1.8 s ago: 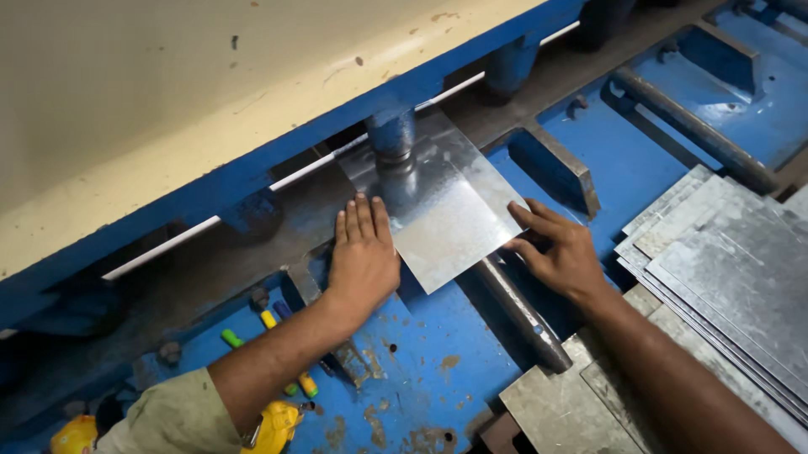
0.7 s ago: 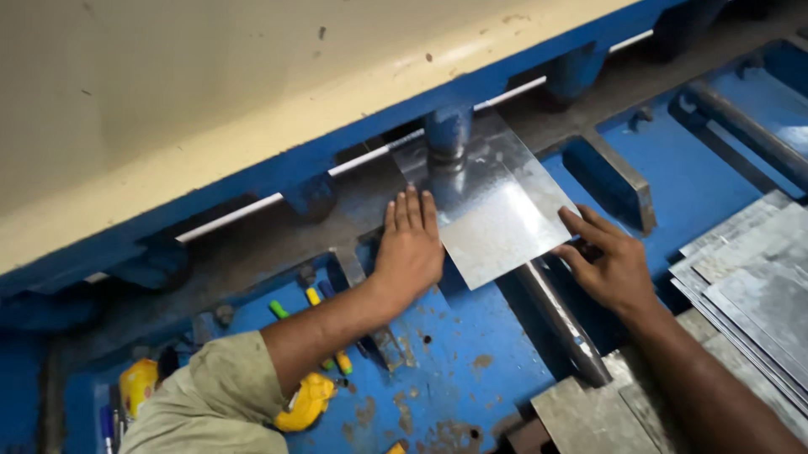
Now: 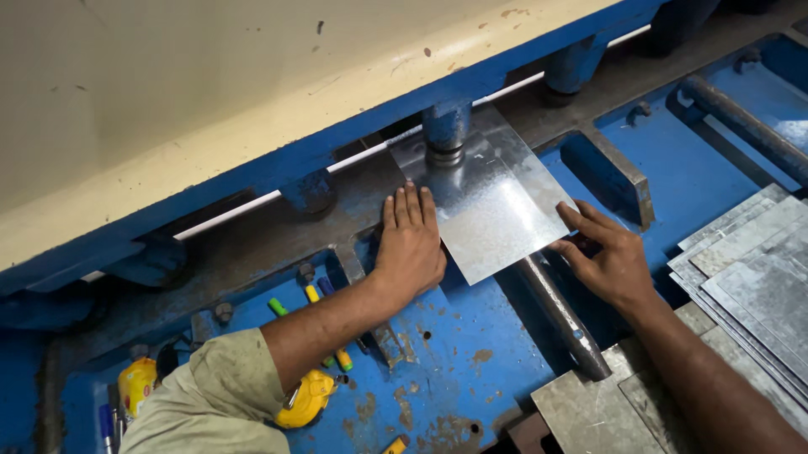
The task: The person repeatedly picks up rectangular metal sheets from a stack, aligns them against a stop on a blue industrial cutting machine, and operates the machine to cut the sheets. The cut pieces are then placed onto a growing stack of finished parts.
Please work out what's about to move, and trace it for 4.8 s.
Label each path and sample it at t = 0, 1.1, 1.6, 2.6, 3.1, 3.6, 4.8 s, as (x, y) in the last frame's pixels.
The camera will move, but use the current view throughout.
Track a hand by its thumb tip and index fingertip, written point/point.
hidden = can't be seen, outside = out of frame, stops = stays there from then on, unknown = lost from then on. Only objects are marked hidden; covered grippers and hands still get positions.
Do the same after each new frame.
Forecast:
small square metal sheet: (480, 194) (474, 189) (464, 189) hidden hidden hidden hidden
long galvanized metal sheet: (768, 293) (768, 293) (768, 293) (768, 293) outside outside outside
left hand: (433, 246)/(421, 190) (436, 247)/(432, 197) (470, 277)/(435, 215) (658, 339)/(682, 306) (714, 315)/(716, 293) (721, 319)/(743, 305) (715, 409)/(748, 381)
right hand: (553, 248)/(561, 205) (542, 250)/(564, 197) (541, 228)/(562, 202) outside outside outside outside

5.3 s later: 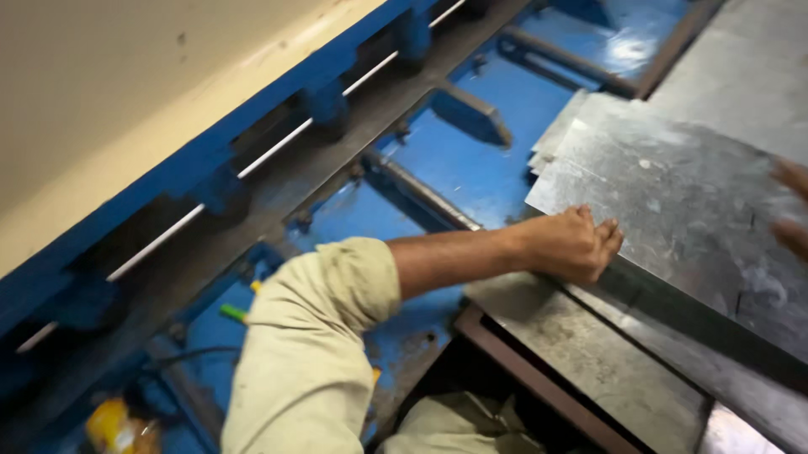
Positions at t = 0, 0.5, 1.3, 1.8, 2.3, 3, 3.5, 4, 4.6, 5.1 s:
long galvanized metal sheet: (713, 233) (574, 261) (561, 247) (529, 247) (528, 243) (509, 222) (482, 202) (462, 221) (453, 218) (450, 224)
left hand: (593, 240)/(615, 222) (380, 208)/(396, 187) (455, 254)/(443, 252) (382, 214)/(387, 204) (380, 208)/(376, 211) (402, 209)/(397, 207) (396, 202)/(389, 201) (347, 188)/(342, 188) (332, 191)/(324, 197) (329, 194)/(325, 199)

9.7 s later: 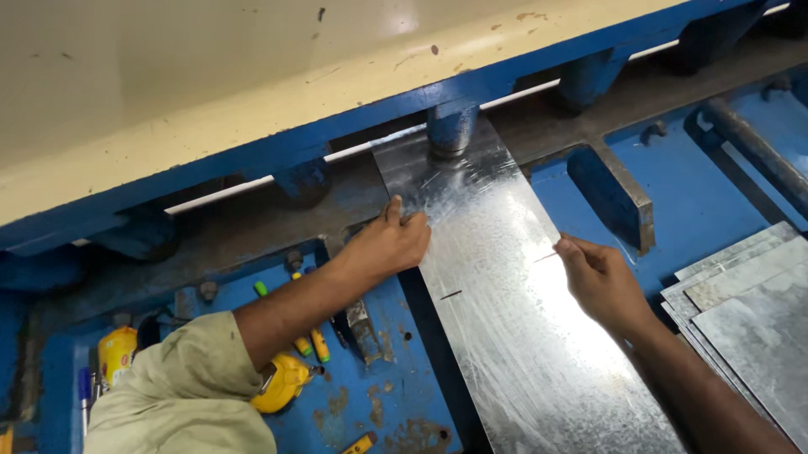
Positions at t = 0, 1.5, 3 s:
long galvanized metal sheet: (524, 315) (524, 319) (538, 328)
right hand: (560, 245)/(550, 246) (561, 244)/(550, 243) (561, 246)/(576, 292)

